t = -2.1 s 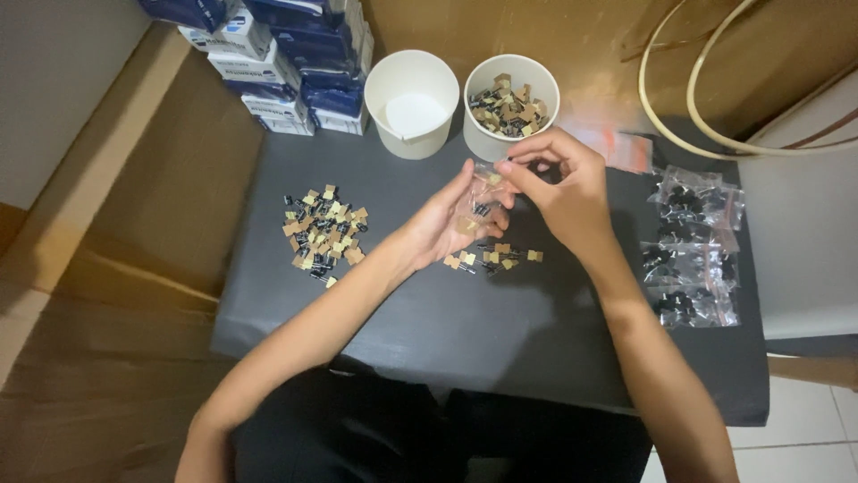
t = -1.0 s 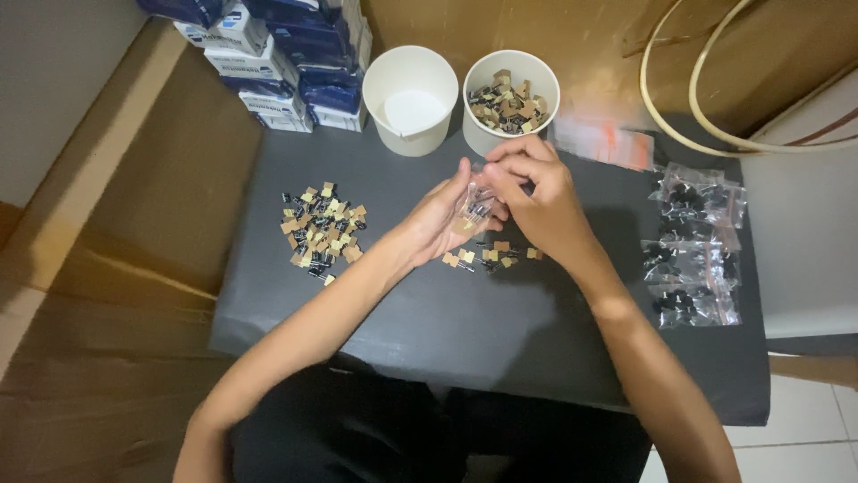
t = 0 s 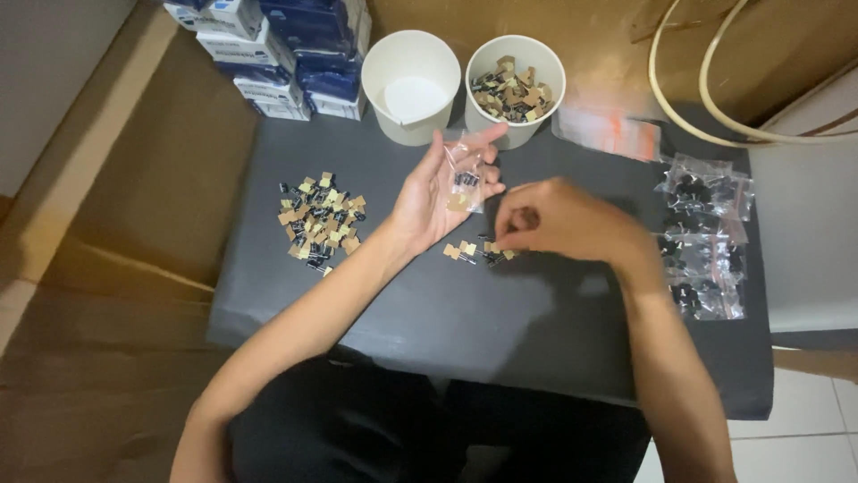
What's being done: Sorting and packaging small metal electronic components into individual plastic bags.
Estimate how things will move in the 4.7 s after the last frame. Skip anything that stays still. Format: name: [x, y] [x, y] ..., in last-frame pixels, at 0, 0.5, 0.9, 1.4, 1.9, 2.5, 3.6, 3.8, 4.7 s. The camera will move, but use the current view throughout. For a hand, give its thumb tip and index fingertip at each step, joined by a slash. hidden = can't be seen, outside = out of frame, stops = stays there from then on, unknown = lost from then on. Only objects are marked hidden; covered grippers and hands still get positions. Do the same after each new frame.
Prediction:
small clear zip bag: [464, 176] [463, 175] [461, 171] [478, 181] [489, 191] [481, 200] [511, 156] [515, 159] [505, 161]
small black component with tan tab: [468, 248] [466, 250] [501, 205] [528, 134] [498, 169] [486, 188] hidden hidden hidden
left hand: [439, 129]/[502, 133] [438, 129]/[501, 129] [433, 125]/[494, 122] [460, 138]/[511, 146] [478, 152]/[519, 178] [480, 153]/[516, 171] [507, 181]/[514, 181] [504, 177]/[514, 174] [498, 166]/[517, 176]
right hand: [498, 247]/[507, 241] [473, 257]/[502, 251] [521, 219]/[521, 208] [544, 132]/[553, 110] [510, 166]/[518, 153] [493, 170]/[492, 168] [511, 181]/[526, 125] [506, 177]/[512, 155] [507, 167]/[512, 154]

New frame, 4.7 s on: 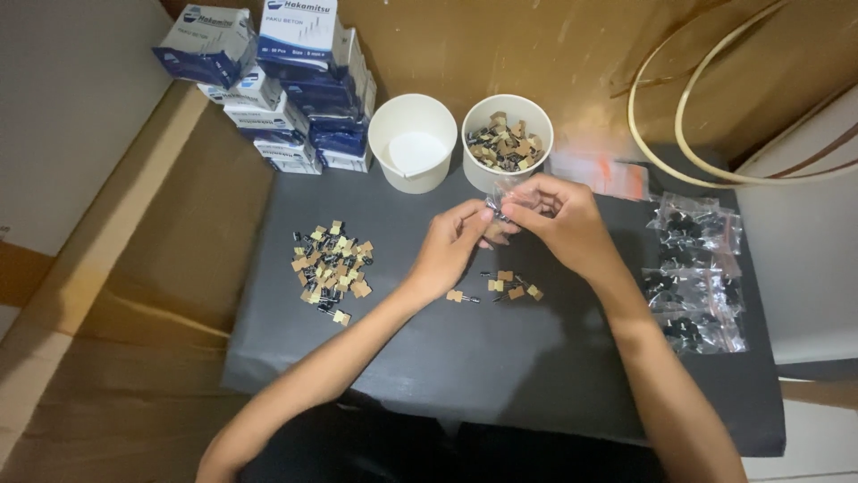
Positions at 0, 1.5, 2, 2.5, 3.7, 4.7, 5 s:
small clear zip bag: [499, 204] [478, 241] [484, 239] [457, 211] [478, 225] [483, 234] [477, 237]
small black component with tan tab: [457, 297] [457, 297] [457, 297] [457, 297] [519, 187] [490, 219] [479, 232]
left hand: [492, 210]/[510, 218] [477, 195]/[520, 221] [482, 196]/[516, 225] [428, 172]/[477, 180] [461, 187]/[506, 202] [482, 199]/[513, 230] [477, 201]/[509, 234]
right hand: [501, 209]/[505, 197] [493, 229]/[494, 220] [491, 230]/[492, 220] [483, 276]/[493, 274] [537, 173]/[530, 175] [500, 208]/[498, 203] [489, 213]/[492, 210]

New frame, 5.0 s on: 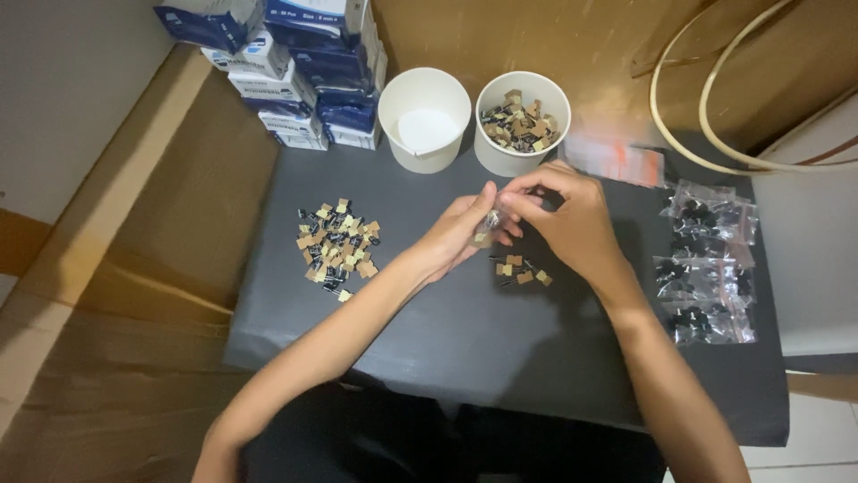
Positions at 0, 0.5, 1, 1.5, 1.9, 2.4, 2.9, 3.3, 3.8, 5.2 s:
small clear zip bag: [489, 221] [494, 216] [493, 214] [495, 215] [493, 219] [513, 201] [516, 195] [517, 197] [490, 234] [474, 210]
left hand: [491, 184]/[521, 220] [488, 179]/[522, 210] [486, 177]/[521, 206] [493, 183]/[522, 208] [492, 180]/[519, 213] [504, 185]/[528, 192] [511, 207]/[508, 211] [524, 207]/[524, 192] [506, 179]/[534, 206] [442, 160]/[501, 177]
right hand: [503, 197]/[507, 194] [521, 180]/[525, 202] [521, 179]/[520, 204] [508, 197]/[512, 219] [504, 202]/[497, 214] [510, 185]/[511, 178] [513, 188]/[527, 168] [519, 186]/[520, 178] [499, 222]/[501, 219] [527, 258]/[524, 248]

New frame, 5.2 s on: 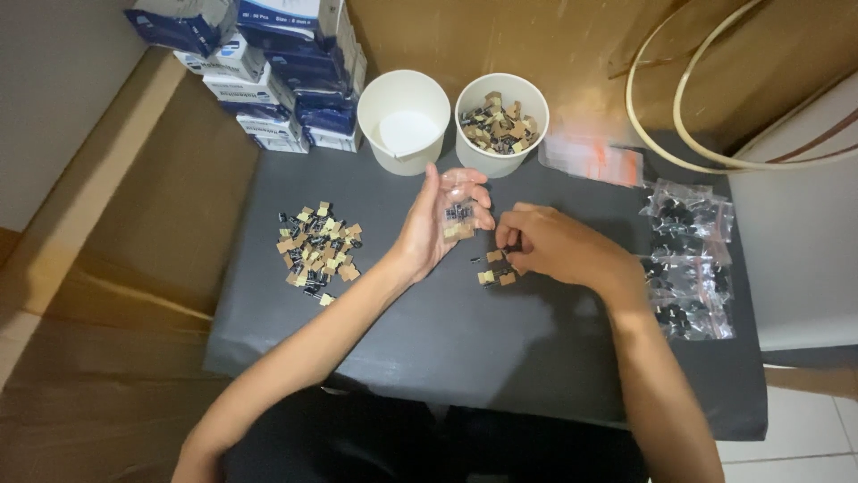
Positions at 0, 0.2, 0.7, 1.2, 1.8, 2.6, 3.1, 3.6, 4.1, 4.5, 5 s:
small clear zip bag: [457, 212] [460, 213] [464, 217] [471, 224] [471, 232] [471, 238] [469, 241] [495, 204] stops
small black component with tan tab: [519, 267] [516, 262] [513, 189] [496, 186] [484, 204] [473, 229] [469, 241] hidden hidden hidden hidden
left hand: [424, 163]/[484, 179] [427, 163]/[487, 181] [440, 168]/[497, 188] [463, 183]/[507, 210] [470, 184]/[501, 226] [470, 181]/[509, 221] [468, 178]/[501, 215] [493, 221]/[507, 183] [479, 218]/[491, 170] [481, 209]/[485, 176] [491, 211]/[505, 195]
right hand: [512, 259]/[509, 249] [513, 254]/[507, 238] [518, 183]/[526, 172] [503, 180]/[524, 168] [495, 200]/[503, 184] [482, 212]/[480, 206] [483, 233]/[477, 222] [507, 194]/[516, 185] [502, 193]/[507, 188] [505, 187]/[509, 181] [505, 196]/[503, 187]

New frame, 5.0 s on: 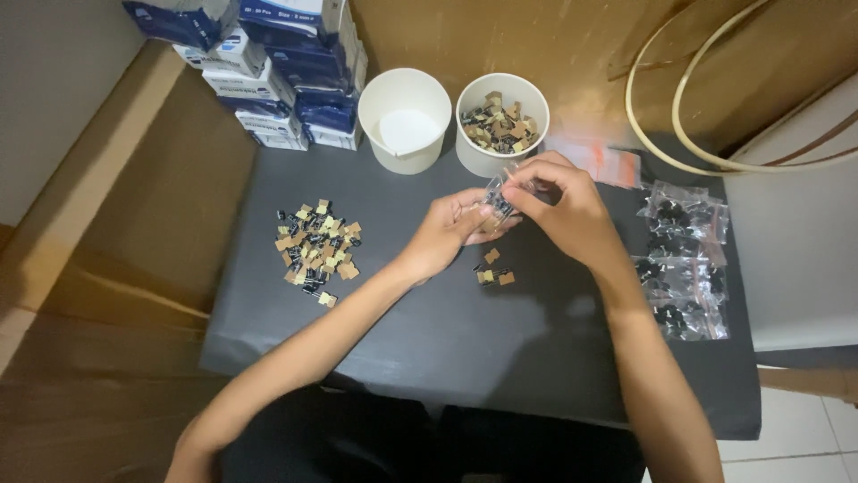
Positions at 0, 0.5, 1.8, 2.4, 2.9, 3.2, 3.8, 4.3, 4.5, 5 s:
small clear zip bag: [497, 200] [499, 201] [462, 207] [463, 205] [453, 209] [464, 217] [475, 221] [468, 228] [466, 229] [463, 223]
small black component with tan tab: [491, 256] [491, 256] [491, 256] [485, 261] [496, 208] [508, 195] hidden hidden hidden hidden
left hand: [492, 210]/[507, 195] [490, 202]/[505, 192] [438, 164]/[485, 177] [447, 187]/[490, 181] [432, 177]/[479, 175] [458, 187]/[496, 182] [474, 190]/[510, 193] [453, 175]/[508, 188] [444, 171]/[504, 189] [434, 165]/[500, 180]
right hand: [507, 196]/[506, 186] [504, 207]/[500, 193] [488, 252]/[491, 250] [483, 273]/[513, 269] [503, 218]/[496, 194] [518, 188]/[521, 170] [488, 205]/[495, 196] [482, 204]/[487, 197] [473, 216]/[478, 208] [466, 238]/[473, 207]

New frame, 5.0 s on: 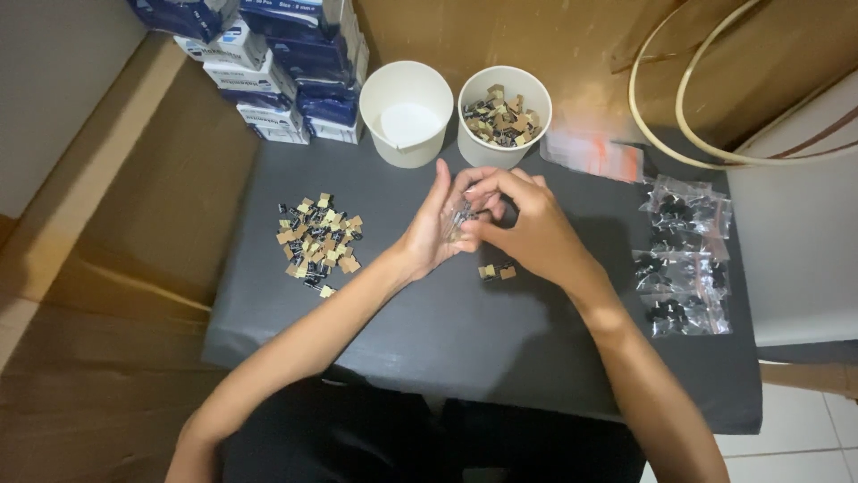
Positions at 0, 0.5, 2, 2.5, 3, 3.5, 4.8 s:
small clear zip bag: [463, 217] [485, 190] [489, 184] [490, 193] [487, 190] [491, 189] [476, 214]
left hand: [434, 159]/[500, 174] [490, 203]/[498, 165] [488, 188]/[508, 182] [480, 186]/[507, 193] [481, 185]/[494, 176] [475, 175]/[498, 170] [461, 174]/[516, 190]
right hand: [465, 231]/[472, 200] [499, 181]/[507, 169] [499, 187]/[507, 166] [499, 189]/[502, 171] [493, 192]/[500, 177] [509, 180]/[510, 177] [501, 187]/[506, 160]

